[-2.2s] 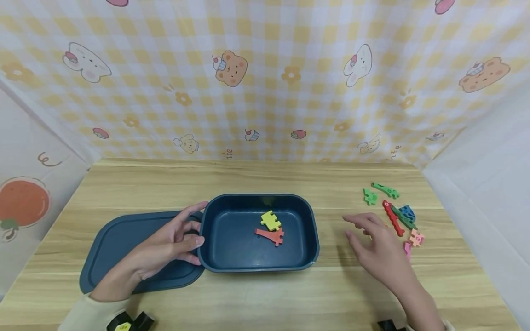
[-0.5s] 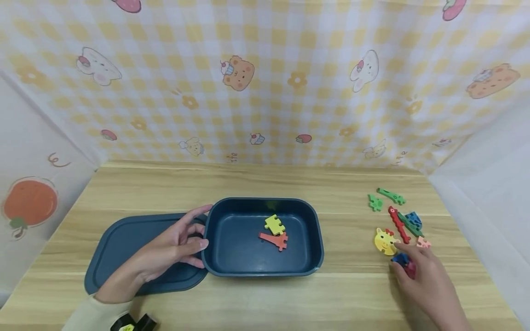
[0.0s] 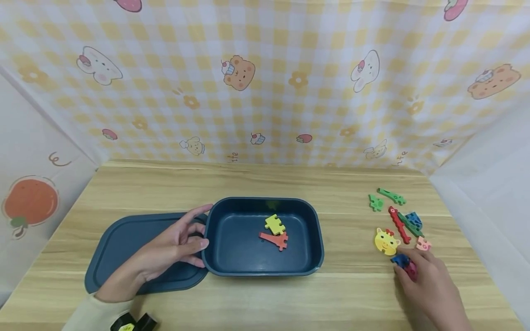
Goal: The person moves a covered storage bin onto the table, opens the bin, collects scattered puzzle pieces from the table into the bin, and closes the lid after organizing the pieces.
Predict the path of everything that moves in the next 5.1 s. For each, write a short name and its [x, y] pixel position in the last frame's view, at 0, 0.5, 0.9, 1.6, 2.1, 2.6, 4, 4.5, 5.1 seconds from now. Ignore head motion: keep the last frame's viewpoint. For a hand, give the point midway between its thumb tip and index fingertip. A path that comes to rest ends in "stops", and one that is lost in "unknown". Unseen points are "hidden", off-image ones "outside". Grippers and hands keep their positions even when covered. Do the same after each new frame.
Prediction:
small blue puzzle piece: [401, 261] [401, 261] [398, 261] [404, 258] [401, 256] [398, 253] [362, 226] [339, 221] [323, 219]
right hand: [397, 262] [395, 263] [392, 264] [396, 256] [394, 255] [389, 250] [353, 225] [335, 222] [316, 219]

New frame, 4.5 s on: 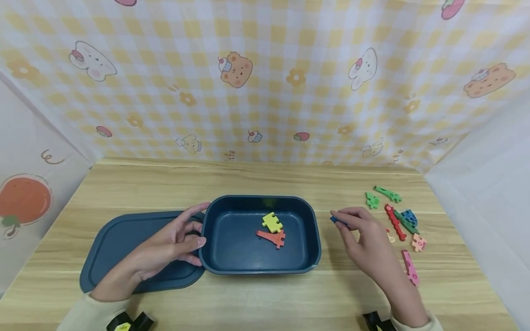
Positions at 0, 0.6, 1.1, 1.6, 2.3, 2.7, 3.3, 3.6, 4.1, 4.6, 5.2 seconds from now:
small blue puzzle piece: [336, 220] [321, 218] [306, 221] [295, 223] [281, 260] stops
yellow giraffe head puzzle piece: [389, 236] [389, 236] [389, 236] [389, 236] [389, 236] [389, 236] [389, 236] [389, 236] [389, 236] [389, 236] [378, 233]
right hand: [332, 220] [313, 217] [297, 220] [286, 226] [284, 229] [288, 231] [305, 228] [321, 222] [351, 217] [363, 220] [363, 228]

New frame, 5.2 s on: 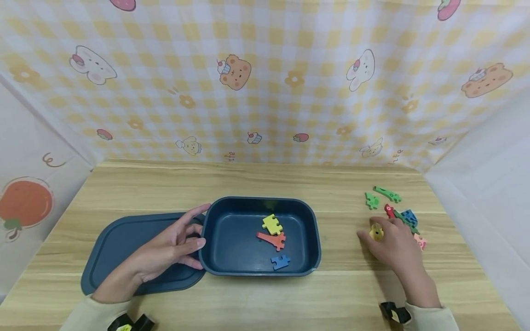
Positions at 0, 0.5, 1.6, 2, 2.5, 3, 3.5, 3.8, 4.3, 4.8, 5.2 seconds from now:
yellow giraffe head puzzle piece: [377, 232] [378, 232] [376, 229] [377, 224] [370, 222] [355, 214] [333, 212] [320, 214] [301, 222] [289, 228] [273, 243]
right hand: [363, 228] [367, 230] [368, 228] [369, 222] [358, 217] [343, 211] [320, 207] [307, 211] [287, 220] [275, 227] [272, 228]

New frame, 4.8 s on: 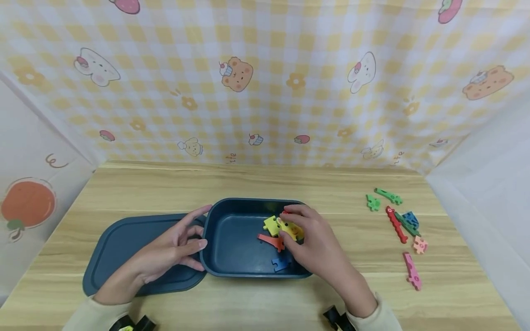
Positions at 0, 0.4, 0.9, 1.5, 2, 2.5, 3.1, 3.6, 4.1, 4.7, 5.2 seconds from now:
yellow giraffe head puzzle piece: [290, 229] [274, 244] [272, 252] stops
long pink puzzle piece: [412, 270] [412, 270] [412, 270] [412, 270] [412, 270] [412, 270] [412, 270] [409, 261] [408, 260] [409, 255] [407, 251]
right hand: [276, 228] [273, 229] [281, 225] [303, 223] [327, 232] [364, 238] [400, 249] [399, 255] [402, 254] [405, 252] [399, 249]

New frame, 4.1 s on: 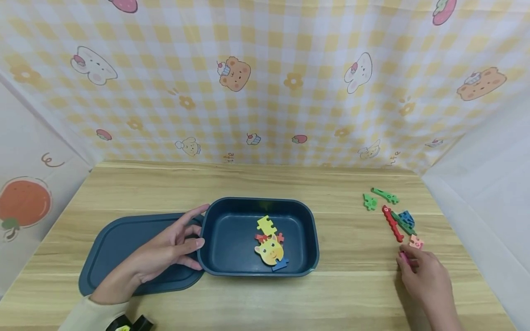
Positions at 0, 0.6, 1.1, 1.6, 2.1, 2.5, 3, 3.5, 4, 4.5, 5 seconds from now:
long pink puzzle piece: [403, 257] [405, 253] [402, 248] [394, 243] [383, 233] [372, 223] [351, 213] [333, 213] [316, 217] [300, 226] [285, 239]
right hand: [398, 253] [401, 251] [395, 247] [391, 243] [379, 235] [367, 225] [346, 213] [326, 214] [305, 215] [287, 224] [284, 224]

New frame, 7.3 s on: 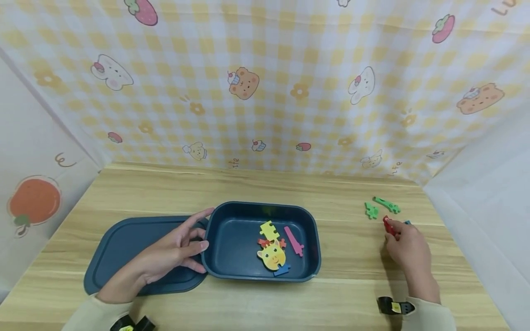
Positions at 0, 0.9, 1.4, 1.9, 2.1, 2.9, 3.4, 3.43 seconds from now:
long red puzzle piece: [391, 228] [383, 219] [369, 212] [357, 209] [349, 208] [319, 214] [300, 223] [298, 223]
right hand: [388, 230] [382, 222] [369, 216] [356, 212] [349, 213] [318, 221] [299, 229] [298, 230]

